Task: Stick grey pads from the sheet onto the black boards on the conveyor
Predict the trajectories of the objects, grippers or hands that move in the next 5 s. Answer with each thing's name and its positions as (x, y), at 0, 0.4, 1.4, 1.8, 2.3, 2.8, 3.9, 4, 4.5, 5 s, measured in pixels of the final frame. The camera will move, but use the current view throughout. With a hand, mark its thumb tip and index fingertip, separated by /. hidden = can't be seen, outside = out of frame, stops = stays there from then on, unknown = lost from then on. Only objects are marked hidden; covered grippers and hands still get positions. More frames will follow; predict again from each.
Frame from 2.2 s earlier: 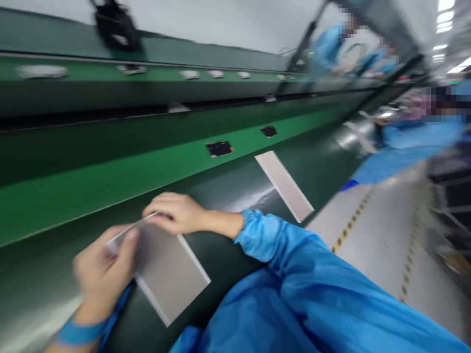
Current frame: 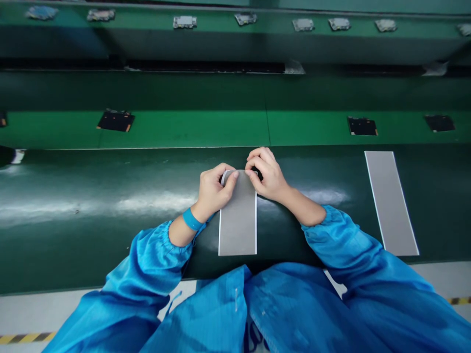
grey pad sheet with white border: (238, 213) (238, 213) (238, 214) (239, 214) (216, 235) (209, 249) (210, 247) (210, 247) (212, 248) (217, 250)
small grey pad: hidden hidden hidden (250, 165) (232, 142) (166, 127) (192, 126) (194, 127) hidden hidden
left hand: (238, 173)/(236, 178) (239, 174)/(236, 179) (239, 174)/(236, 180) (238, 174)/(236, 179) (225, 197)/(227, 200) (233, 210)/(231, 210) (233, 208)/(232, 208) (233, 208)/(232, 207) (236, 208)/(234, 207) (241, 211)/(238, 210)
right hand: (247, 170)/(249, 173) (250, 168)/(248, 166) (247, 173)/(242, 169) (254, 164)/(249, 159) (233, 141)/(238, 127) (167, 124)/(162, 110) (190, 126)/(187, 112) (194, 125)/(189, 112) (210, 125)/(206, 102) (120, 131)/(90, 106)

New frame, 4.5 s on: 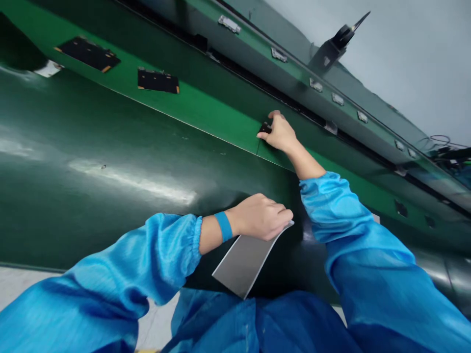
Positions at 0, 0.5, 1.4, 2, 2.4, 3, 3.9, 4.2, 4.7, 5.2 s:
grey pad sheet with white border: (249, 256) (247, 260) (246, 259) (247, 259) (246, 258) (250, 241) (250, 208) (250, 210) (249, 210) (243, 221)
small grey pad: hidden hidden (169, 101) (183, 109) (193, 113) hidden hidden hidden hidden hidden
small grey pad: hidden hidden hidden hidden hidden hidden hidden hidden (265, 169) (240, 130)
left hand: (288, 222)/(279, 221) (285, 227)/(279, 225) (286, 227)/(273, 228) (286, 226)/(279, 226) (285, 225)/(281, 224) (276, 198)/(273, 201) (263, 166)/(252, 174) (262, 168)/(254, 176) (261, 168)/(254, 176) (264, 180)/(257, 186)
right hand: (259, 138)/(265, 119) (185, 105)/(172, 69) (170, 102)/(177, 102) (178, 110)/(189, 110) (188, 115)/(198, 114) (211, 121)/(218, 114) (266, 169)/(265, 173) (268, 168)/(269, 169) (267, 170)/(266, 164) (233, 125)/(241, 118)

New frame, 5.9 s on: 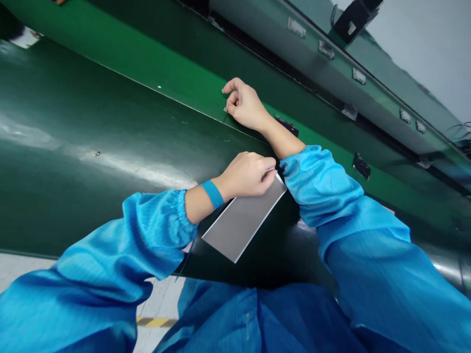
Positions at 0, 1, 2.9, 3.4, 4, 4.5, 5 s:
grey pad sheet with white border: (244, 216) (245, 215) hidden hidden (247, 226) (245, 201) (257, 204)
small grey pad: (225, 110) (247, 121) (119, 39) (131, 48) hidden hidden hidden
right hand: (219, 107)/(224, 96) (242, 119)/(248, 108) (125, 45)/(120, 40) (136, 52)/(130, 43) (154, 56)/(166, 56) (273, 158)/(271, 162) (275, 163)/(275, 168)

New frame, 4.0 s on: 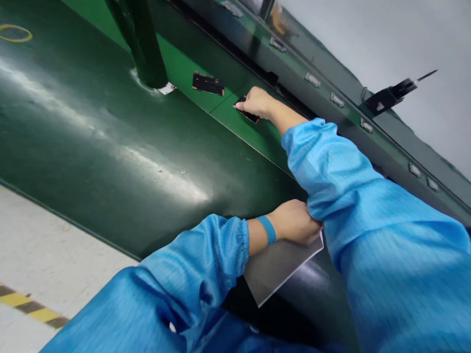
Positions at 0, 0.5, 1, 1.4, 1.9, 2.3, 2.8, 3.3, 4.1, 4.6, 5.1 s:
grey pad sheet with white border: (281, 263) (288, 238) (300, 244) (301, 249) (297, 263) (291, 261) (286, 264) (284, 266) (285, 264) (284, 263) (283, 260)
small grey pad: hidden hidden hidden (317, 208) (286, 142) (295, 139) (309, 135) (254, 130) (265, 141) (272, 147) hidden
left hand: (320, 229)/(311, 227) (312, 199)/(302, 205) (320, 208)/(306, 210) (319, 210)/(306, 213) (318, 221)/(307, 225) (314, 216)/(304, 222) (312, 221)/(305, 226) (313, 223)/(307, 226) (314, 222)/(307, 225) stops
right hand: (235, 105)/(245, 108) (320, 204)/(314, 205) (318, 208)/(317, 212) (317, 211)/(319, 216) (290, 141)/(291, 131) (283, 157)/(296, 130) (307, 135)/(308, 138) (251, 133)/(258, 130) (264, 144)/(268, 143) (274, 150)/(277, 148) (280, 152)/(285, 141)

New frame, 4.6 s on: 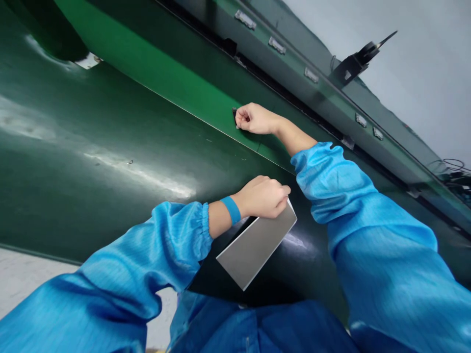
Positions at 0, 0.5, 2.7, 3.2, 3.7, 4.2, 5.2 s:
grey pad sheet with white border: (258, 241) (256, 239) (301, 232) (310, 256) (306, 254) stops
small grey pad: hidden hidden hidden hidden hidden (319, 217) (318, 206)
left hand: (283, 197)/(276, 203) (282, 195)/(275, 201) (319, 203)/(301, 202) (322, 219)/(299, 221) (319, 218)/(300, 222) (321, 221)/(301, 224) (317, 222)/(299, 225)
right hand: (240, 131)/(242, 128) (247, 133)/(252, 120) (312, 202)/(312, 197) (325, 213)/(316, 213) (319, 214)/(316, 218) (320, 218)/(324, 222) (319, 213)/(320, 210)

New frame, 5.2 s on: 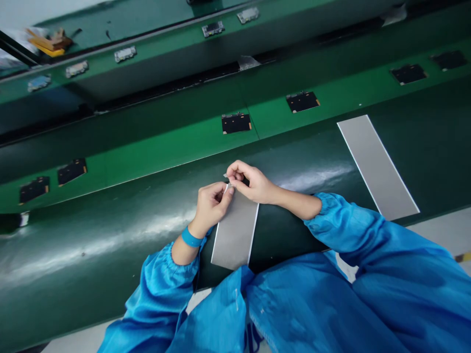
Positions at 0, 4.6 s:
small grey pad: (225, 176) (231, 155)
right hand: (232, 180)/(229, 177) (233, 163)/(231, 158)

